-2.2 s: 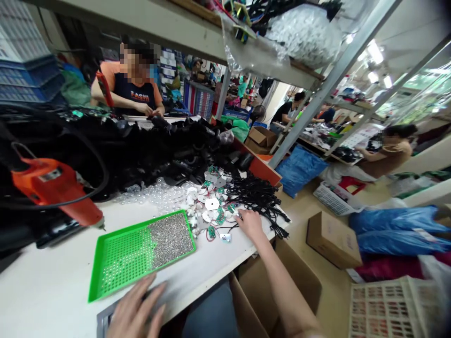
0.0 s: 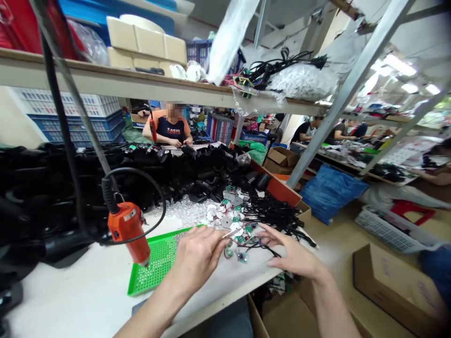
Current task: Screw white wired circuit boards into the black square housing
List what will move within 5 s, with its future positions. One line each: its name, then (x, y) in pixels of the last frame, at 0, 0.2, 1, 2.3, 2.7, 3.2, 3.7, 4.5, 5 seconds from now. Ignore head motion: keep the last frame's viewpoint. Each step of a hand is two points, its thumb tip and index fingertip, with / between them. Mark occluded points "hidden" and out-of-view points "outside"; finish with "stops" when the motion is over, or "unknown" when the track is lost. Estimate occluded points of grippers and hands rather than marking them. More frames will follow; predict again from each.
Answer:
orange electric screwdriver: (129, 232) (129, 232) (129, 232) (129, 232) (129, 232) (129, 232) (129, 232) (173, 199) (190, 227)
black square housing: (143, 309) (145, 311) (152, 322) (156, 322) (157, 318) (159, 318) (156, 320) (160, 318) (153, 322)
white wired circuit board with black cord: (234, 233) (240, 261) (157, 322) (152, 322) (154, 318) (154, 317) (150, 325) (152, 321) (146, 324)
left hand: (227, 240)/(226, 240) (241, 251)/(234, 256) outside/(131, 310) (144, 325)/(146, 303) (147, 321)/(147, 303) (146, 322)/(148, 299) (141, 325)/(148, 302) (154, 325)/(157, 299) (146, 326)/(149, 309)
right hand: (264, 260)/(257, 225) (232, 277)/(228, 244) (171, 319)/(167, 322) outside/(154, 324) (198, 307)/(197, 299) (168, 313)/(165, 299) (161, 316)/(149, 308) (135, 227)/(148, 207) (158, 247)/(158, 232)

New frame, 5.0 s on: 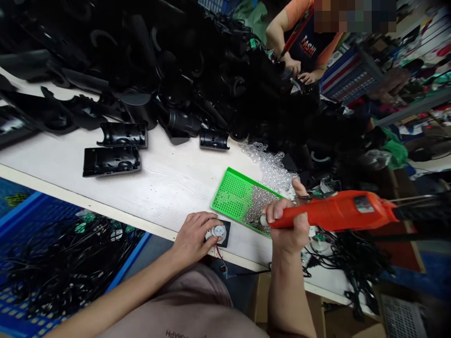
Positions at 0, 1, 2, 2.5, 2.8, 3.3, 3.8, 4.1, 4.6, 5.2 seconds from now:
orange electric screwdriver: (330, 212) (275, 188) (315, 234) (288, 228) (276, 236) (291, 197) (267, 189) (299, 219) (266, 234) (300, 224)
left hand: (216, 234)/(221, 225) (215, 234)/(221, 225) (217, 234)/(222, 224) (218, 235)/(223, 225) (216, 234)/(222, 225) (217, 235)/(222, 223) (216, 234)/(215, 214) stops
right hand: (300, 213)/(294, 189) (261, 196)/(246, 180) (305, 252)/(279, 201) (265, 243)/(252, 206) (242, 239)/(238, 228) (268, 207)/(264, 181) (245, 193)/(243, 179) (277, 231)/(253, 199) (232, 245)/(223, 224) (259, 226)/(253, 194)

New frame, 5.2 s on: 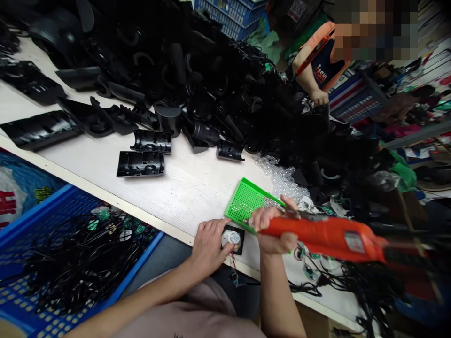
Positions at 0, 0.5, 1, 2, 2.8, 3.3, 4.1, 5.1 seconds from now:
orange electric screwdriver: (321, 236) (280, 203) (300, 250) (288, 253) (286, 259) (282, 232) (277, 204) (321, 270)
left hand: (231, 242)/(230, 223) (231, 244)/(230, 223) (230, 243)/(231, 223) (232, 243)/(231, 223) (230, 242)/(231, 224) (231, 245)/(231, 225) (231, 243)/(231, 225) (227, 258)/(231, 252)
right hand: (285, 234)/(276, 205) (259, 204)/(256, 191) (286, 267)/(264, 222) (266, 260)/(254, 222) (253, 262)/(245, 232) unknown

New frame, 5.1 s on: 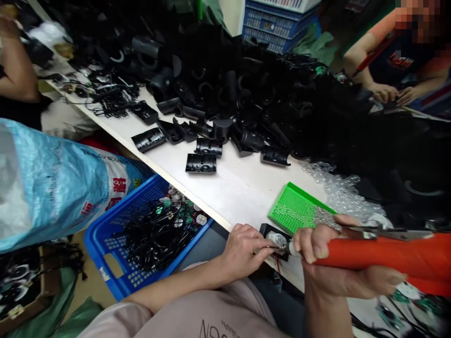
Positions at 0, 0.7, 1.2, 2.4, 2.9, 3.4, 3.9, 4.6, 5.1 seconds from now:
orange electric screwdriver: (391, 260) (411, 285) (382, 268) outside (370, 260) (363, 267) (354, 277) (376, 135) (376, 135)
white wired circuit board with black cord: (276, 241) (276, 241) (277, 238) (281, 238) (278, 238) (278, 237) (276, 238) (279, 238) (345, 262)
left hand: (273, 250)/(276, 246) (278, 259)/(278, 258) (271, 239)/(275, 222) (289, 262)/(291, 260) (272, 240)/(276, 221) (273, 240)/(277, 222) (267, 238)/(274, 223) (273, 252)/(278, 225) (280, 257)/(288, 226)
right hand: (416, 280)/(341, 219) (424, 312)/(357, 247) (381, 275)/(351, 231) outside/(381, 255) (359, 261)/(331, 233) (347, 258)/(330, 230) (328, 258)/(312, 244) (277, 237)/(277, 231) (348, 261)/(334, 252)

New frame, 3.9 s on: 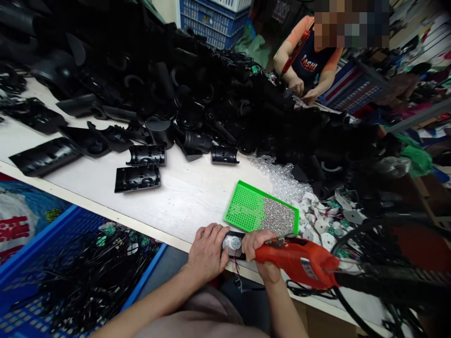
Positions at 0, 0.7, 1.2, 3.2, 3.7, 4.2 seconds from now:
orange electric screwdriver: (296, 260) (296, 132) stops
white wired circuit board with black cord: (232, 244) (233, 245) (287, 253) hidden hidden hidden
left hand: (224, 247)/(229, 229) (230, 261)/(232, 231) (236, 265)/(239, 231) unknown
right hand: (267, 267)/(256, 251) (232, 245)/(231, 238) (288, 252)/(278, 244) (293, 235)/(283, 227) (283, 178)/(278, 181) (282, 258)/(274, 253)

